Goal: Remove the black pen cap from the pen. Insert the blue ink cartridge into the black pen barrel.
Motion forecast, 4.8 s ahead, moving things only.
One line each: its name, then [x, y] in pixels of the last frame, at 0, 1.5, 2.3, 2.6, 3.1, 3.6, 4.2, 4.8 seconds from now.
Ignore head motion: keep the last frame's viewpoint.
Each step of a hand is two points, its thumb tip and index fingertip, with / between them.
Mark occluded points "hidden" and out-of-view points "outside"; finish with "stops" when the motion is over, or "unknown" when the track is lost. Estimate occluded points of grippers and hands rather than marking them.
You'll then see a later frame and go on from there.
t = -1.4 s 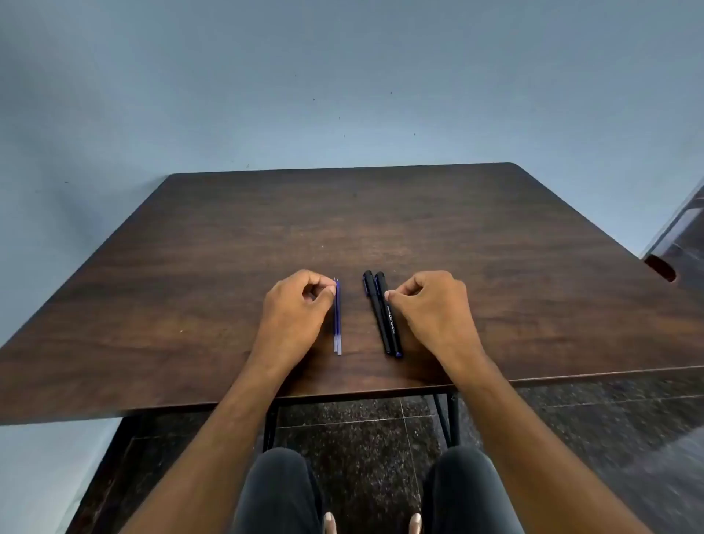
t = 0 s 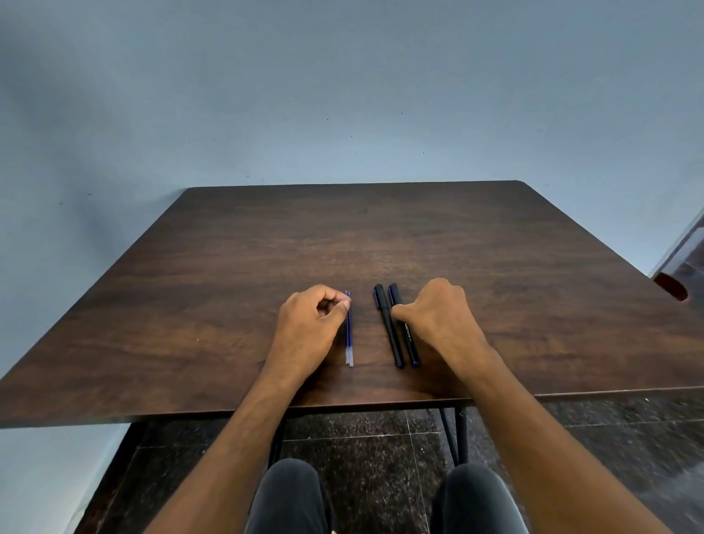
black pen barrel: [408, 339] [394, 320] [375, 300] [390, 312] [402, 331] [401, 332] [386, 330] [387, 326]
black pen cap: [394, 293] [344, 267] [342, 268] [309, 272] [310, 304] [307, 309] hidden hidden
left hand: [344, 299]/[349, 301] [347, 269]/[349, 271] [347, 268]/[348, 270] [310, 262]/[311, 264] [323, 293]/[309, 292] [317, 283]/[305, 286] [343, 281]/[355, 273] [351, 263]/[363, 271]
right hand: [399, 312]/[421, 321] [357, 279]/[355, 304] [354, 277]/[348, 297] [368, 290]/[380, 327] [377, 301]/[362, 308] [373, 302]/[364, 311] [360, 298]/[349, 312] [360, 293]/[349, 303]

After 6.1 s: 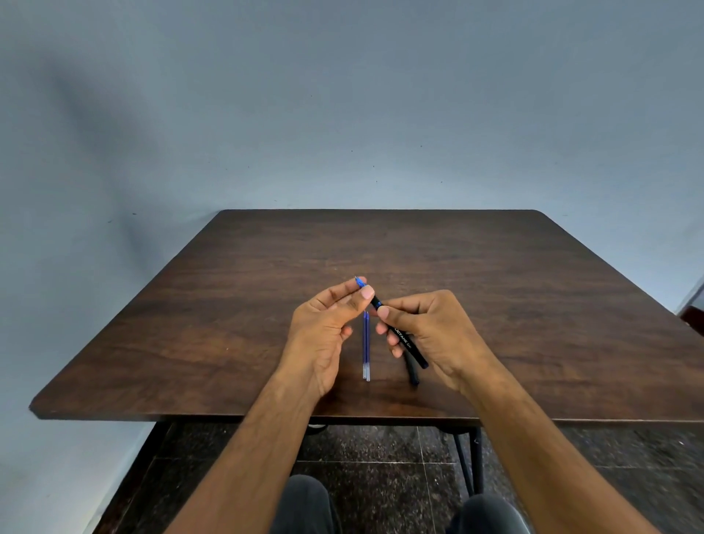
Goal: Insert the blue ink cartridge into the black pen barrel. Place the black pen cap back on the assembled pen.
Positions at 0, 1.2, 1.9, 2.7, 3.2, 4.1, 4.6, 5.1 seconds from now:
black pen barrel: [405, 340] [405, 345] [404, 344] [409, 346] [411, 351] [398, 358] [382, 342] [383, 326]
black pen grip with blue tip: [366, 291] [366, 295] [359, 297] [347, 283] [325, 290] [321, 337] [313, 342] [305, 347]
blue ink cartridge: hidden hidden hidden [377, 313] [378, 318] [374, 316] [394, 299] [400, 300]
left hand: [371, 292]/[369, 282] [377, 295]/[368, 297] [374, 285]/[359, 300] [354, 273]/[357, 283] [332, 280]/[323, 284] [337, 333]/[318, 332] [385, 331]/[371, 305] [395, 334]/[384, 319]
right hand: [381, 310]/[373, 316] [381, 315]/[372, 318] [375, 320]/[370, 314] [379, 322]/[373, 316] [379, 328]/[374, 323] [373, 324]/[373, 321] [383, 308]/[388, 303] [384, 305]/[392, 303]

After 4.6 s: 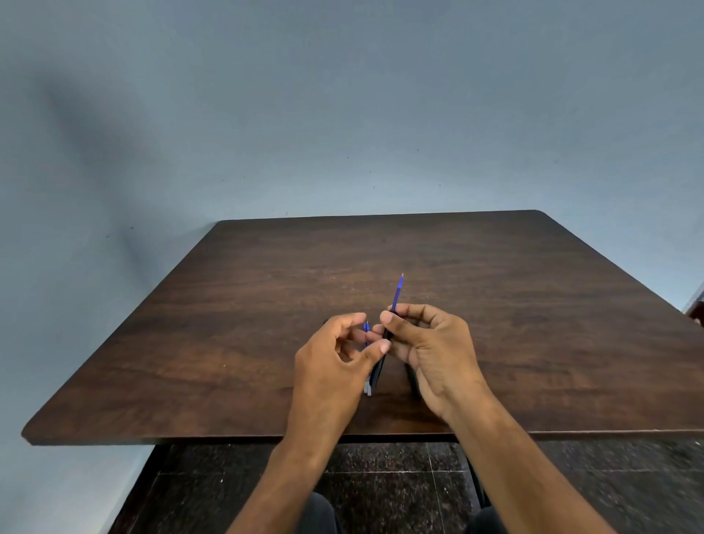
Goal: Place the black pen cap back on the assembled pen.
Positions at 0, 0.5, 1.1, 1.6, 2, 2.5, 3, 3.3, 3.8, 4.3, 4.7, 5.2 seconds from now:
black pen barrel: [382, 355] [382, 338] [390, 339] [425, 340] [429, 347] [424, 348] [391, 340] [355, 342] [336, 344] [335, 343] [332, 344] [331, 347]
blue ink cartridge: [393, 309] [401, 311] [471, 290] [503, 342] [498, 354] [496, 357] [493, 357] [476, 354] stops
left hand: [385, 343]/[369, 316] [395, 345]/[384, 330] [398, 347]/[395, 333] [435, 344]/[429, 329] [438, 350]/[435, 336] [433, 351]/[429, 335] [397, 346]/[393, 333] [365, 347]/[360, 333] [345, 349]/[338, 332] [345, 349]/[338, 333] [342, 350]/[335, 332] [341, 354]/[334, 336]
right hand: [382, 319]/[387, 313] [382, 315]/[391, 314] [470, 273]/[467, 285] [472, 326]/[485, 334] [466, 334]/[479, 340] [462, 333]/[478, 342] [473, 335]/[488, 346] [457, 331]/[471, 342] [380, 331]/[389, 333] [370, 330]/[380, 327] [373, 326]/[379, 325] [366, 334]/[378, 329]

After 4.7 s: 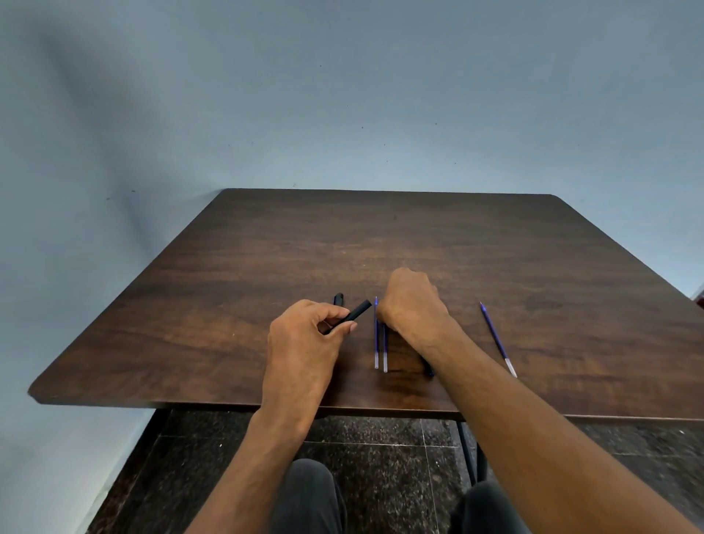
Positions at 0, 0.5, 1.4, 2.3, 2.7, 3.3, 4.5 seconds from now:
black pen barrel: [345, 319] [345, 322] [344, 323] [350, 321] [351, 317] [337, 313] [267, 318]
blue ink cartridge: [386, 337] [393, 340] [397, 339] [406, 271] [384, 288] [363, 293] [298, 302]
left hand: [356, 325]/[350, 308] [355, 330]/[348, 311] [355, 330]/[347, 311] [358, 327]/[351, 310] [360, 324]/[352, 309] [344, 319]/[339, 306] [276, 321]/[277, 302]
right hand: [386, 304]/[393, 302] [377, 311]/[392, 307] [377, 317]/[395, 312] [405, 258]/[412, 271] [387, 279]/[392, 289] [372, 282]/[373, 285] [298, 329]/[325, 328]

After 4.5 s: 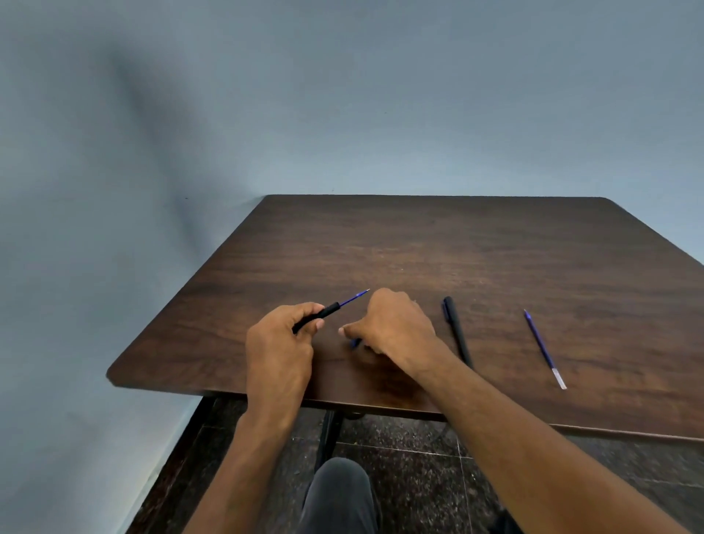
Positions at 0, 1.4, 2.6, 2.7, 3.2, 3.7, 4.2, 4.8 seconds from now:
black pen barrel: [312, 318] [329, 317] [336, 319] stops
black pen grip with blue tip: [356, 341] [387, 297] [378, 299] stops
blue ink cartridge: [342, 304] [359, 305] hidden hidden hidden hidden hidden hidden
left hand: [320, 321]/[322, 303] [334, 322]/[335, 301] [339, 323]/[341, 303] [337, 322]/[342, 303] [340, 323]/[342, 304] [345, 324]/[345, 304] stops
right hand: [340, 329]/[365, 330] [374, 305]/[369, 305] [360, 303]/[363, 311] [362, 305]/[361, 309] [358, 295]/[364, 313] [365, 303]/[367, 309] stops

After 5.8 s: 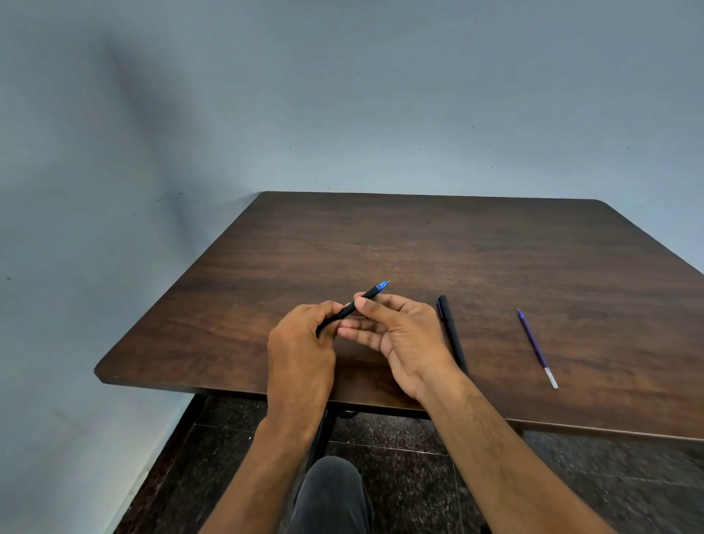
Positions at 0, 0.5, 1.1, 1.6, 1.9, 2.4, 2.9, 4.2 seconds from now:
black pen barrel: [332, 318] [335, 316] [333, 318] [336, 314] [335, 315] [337, 315] [334, 316] [311, 314]
black pen grip with blue tip: [372, 292] [375, 290] [373, 290] [376, 287] [374, 288] [377, 290] [374, 290] [344, 287]
left hand: [335, 323]/[343, 302] [334, 322]/[343, 302] [332, 321]/[342, 301] [335, 318]/[345, 299] [335, 321]/[343, 300] [335, 321]/[345, 299] [333, 322]/[342, 301] [316, 319]/[316, 300]
right hand: [356, 305]/[352, 305] [359, 303]/[355, 298] [353, 295]/[359, 303] [359, 295]/[364, 296] [365, 292]/[360, 295] [365, 292]/[365, 296] [363, 298]/[358, 296] [367, 290]/[369, 294]

